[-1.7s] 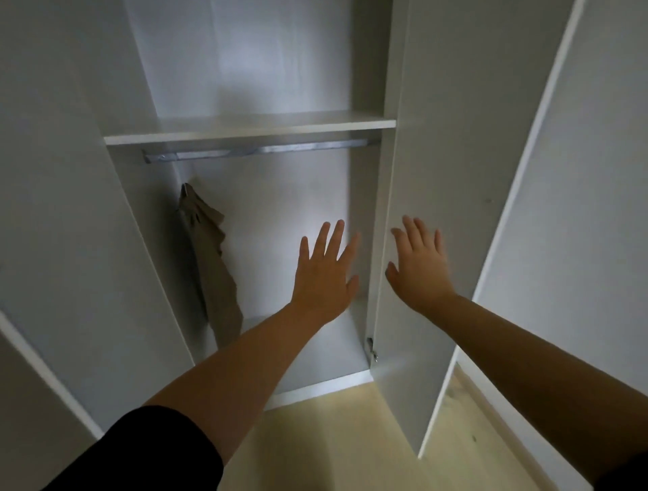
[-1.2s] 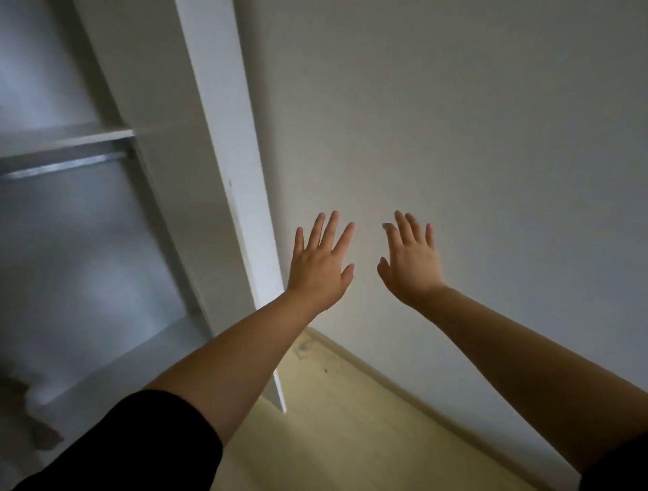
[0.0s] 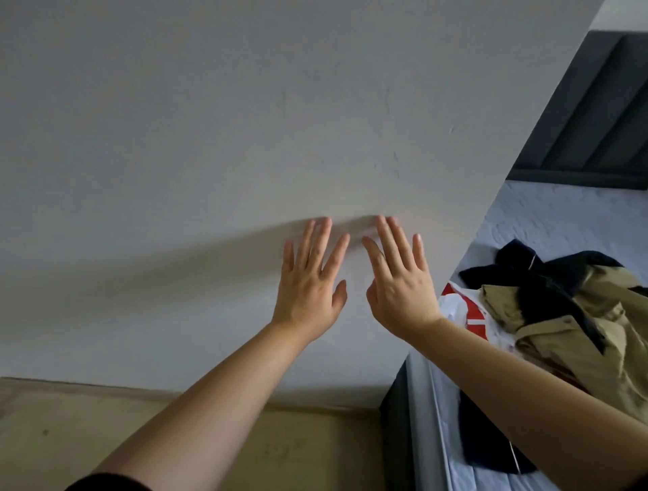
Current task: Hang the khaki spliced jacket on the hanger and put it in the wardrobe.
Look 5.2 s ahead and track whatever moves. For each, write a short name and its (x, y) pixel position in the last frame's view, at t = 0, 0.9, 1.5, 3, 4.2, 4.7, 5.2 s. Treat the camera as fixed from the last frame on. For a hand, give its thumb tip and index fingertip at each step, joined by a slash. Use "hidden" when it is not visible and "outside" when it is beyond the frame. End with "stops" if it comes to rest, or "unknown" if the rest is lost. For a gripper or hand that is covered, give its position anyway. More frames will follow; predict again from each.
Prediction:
khaki and black jacket: (582, 329) (582, 329) (584, 342) (530, 384) (541, 387) (510, 375) (371, 348)
left hand: (340, 283)/(342, 230) (486, 372)/(500, 335) (520, 367)/(503, 358) (440, 363)/(451, 368) (473, 401)/(485, 399) (469, 389)/(473, 386) (382, 410)/(385, 423)
right hand: (380, 280)/(370, 235) (525, 374)/(527, 340) (563, 409)/(543, 398) (561, 404)/(550, 405) (542, 399)/(512, 360) (510, 375)/(521, 387) (479, 356)/(535, 411)

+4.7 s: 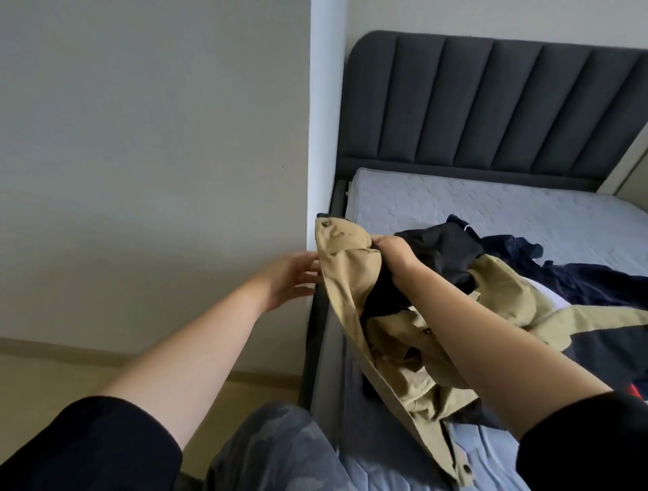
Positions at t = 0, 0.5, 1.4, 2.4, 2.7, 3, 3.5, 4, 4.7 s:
khaki and black jacket: (435, 334) (219, 296) outside (90, 291) (72, 288) (39, 278) (22, 322) outside outside
left hand: (322, 260)/(331, 262) (177, 199)/(179, 213) outside (25, 92)/(41, 134) outside outside outside outside outside
right hand: (365, 252)/(365, 250) (204, 74)/(211, 76) outside (83, 57)/outside (56, 160)/(116, 144) (170, 144)/(162, 141) outside (93, 90)/(88, 83) (70, 141)/(72, 151)

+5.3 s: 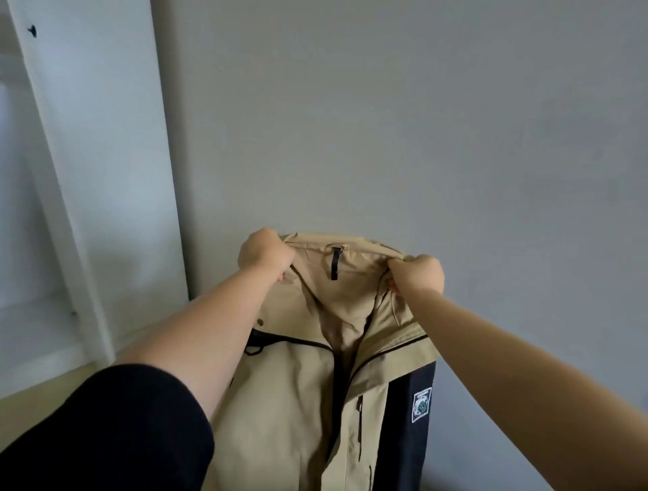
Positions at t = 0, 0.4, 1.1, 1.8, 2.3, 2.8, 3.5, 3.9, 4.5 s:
khaki and black jacket: (329, 385) (379, 407) outside outside outside outside outside outside outside
left hand: (275, 256)/(286, 253) (319, 283)/(327, 283) unknown
right hand: (391, 264)/(391, 274) (459, 287)/(468, 304) unknown

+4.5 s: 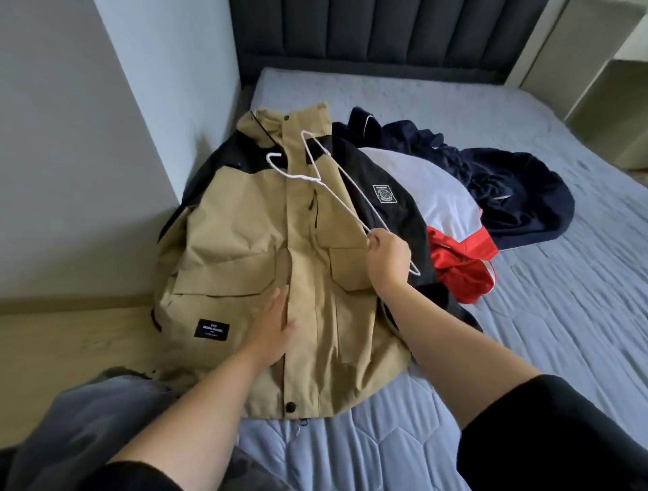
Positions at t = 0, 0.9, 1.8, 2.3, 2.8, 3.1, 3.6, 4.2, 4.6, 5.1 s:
khaki and black jacket: (299, 263) (299, 263) (289, 248) (302, 269) (319, 278) (325, 279) (320, 274) (287, 276) (275, 290) (254, 310)
white wire hanger: (344, 192) (315, 251) (311, 248) (337, 290) (334, 339) (331, 346) (327, 350) (330, 220) (332, 233) (309, 211)
left hand: (295, 317)/(285, 284) (241, 265)/(255, 270) (219, 216)/(225, 213) (223, 241)/(228, 231) (255, 209)/(258, 200) (269, 194)/(268, 193) (252, 198)/(259, 200) (184, 198)/(188, 194) (120, 182)/(136, 181) (54, 161)/(76, 167)
right hand: (379, 245)/(370, 245) (317, 235)/(324, 229) (307, 221)/(304, 215) (342, 259)/(340, 259) (335, 290)/(337, 291) (331, 291)/(331, 292) (330, 291)/(327, 292) (353, 192)/(349, 205) (357, 218)/(353, 216) (332, 193)/(328, 189)

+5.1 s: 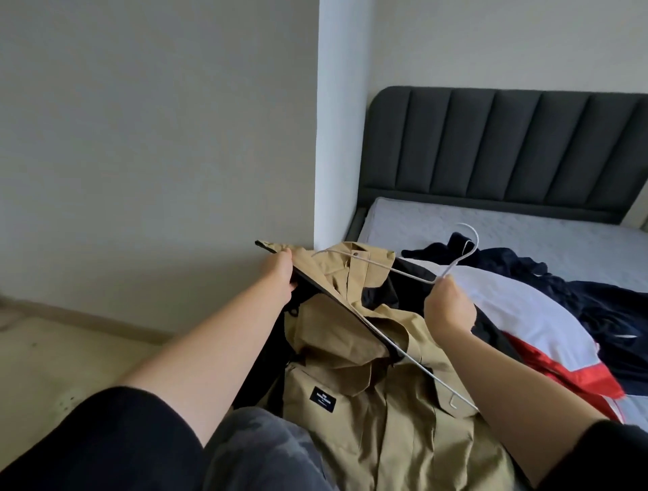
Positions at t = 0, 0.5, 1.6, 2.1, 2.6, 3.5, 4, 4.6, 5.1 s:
khaki and black jacket: (375, 370) (368, 367) (348, 367) (340, 356) (343, 353) (338, 324) (173, 172) outside (0, 205)
white wire hanger: (410, 309) (410, 310) (339, 248) (320, 231) (316, 263) (288, 217) (104, 7) outside outside
left hand: (288, 249)/(292, 254) (269, 251)/(272, 255) (280, 257)/(285, 266) (284, 257)/(286, 268) (268, 271)/(266, 275) (259, 238)/(254, 250) (32, 5)/(33, 18) outside outside
right hand: (443, 293)/(439, 290) (424, 280)/(419, 273) (358, 241)/(362, 209) (324, 282)/(351, 282) (401, 265)/(397, 273) (313, 217)/(326, 202) outside outside (45, 57)/(47, 64)

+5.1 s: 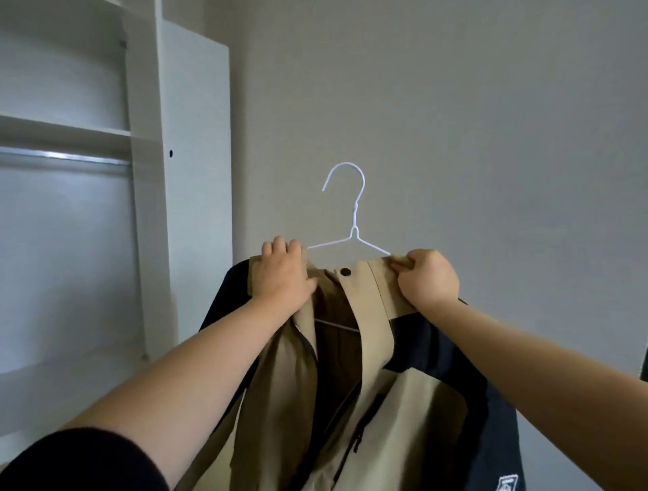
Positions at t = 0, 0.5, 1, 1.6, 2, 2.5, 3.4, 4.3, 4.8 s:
khaki and black jacket: (349, 385) (363, 388) (381, 443) (381, 455) (372, 447) (354, 434) outside outside outside
white wire hanger: (349, 263) (371, 281) (380, 335) (394, 333) (360, 332) (367, 320) (418, 371) (402, 386) (454, 374)
left hand: (314, 273)/(297, 251) (335, 257)/(334, 222) (339, 341)/(332, 319) (354, 323)/(337, 336) (324, 349)/(324, 364) (326, 311)/(312, 325) (294, 310)/(287, 325) (363, 356)/(350, 364) (423, 345)/(400, 344)
right hand: (404, 266)/(412, 278) (414, 288)/(427, 306) (433, 330)/(427, 331) (404, 353)/(420, 369) (386, 297)/(391, 319) (416, 314)/(419, 304) (449, 340)/(440, 327) (448, 364)/(449, 380) (517, 361)/(519, 383)

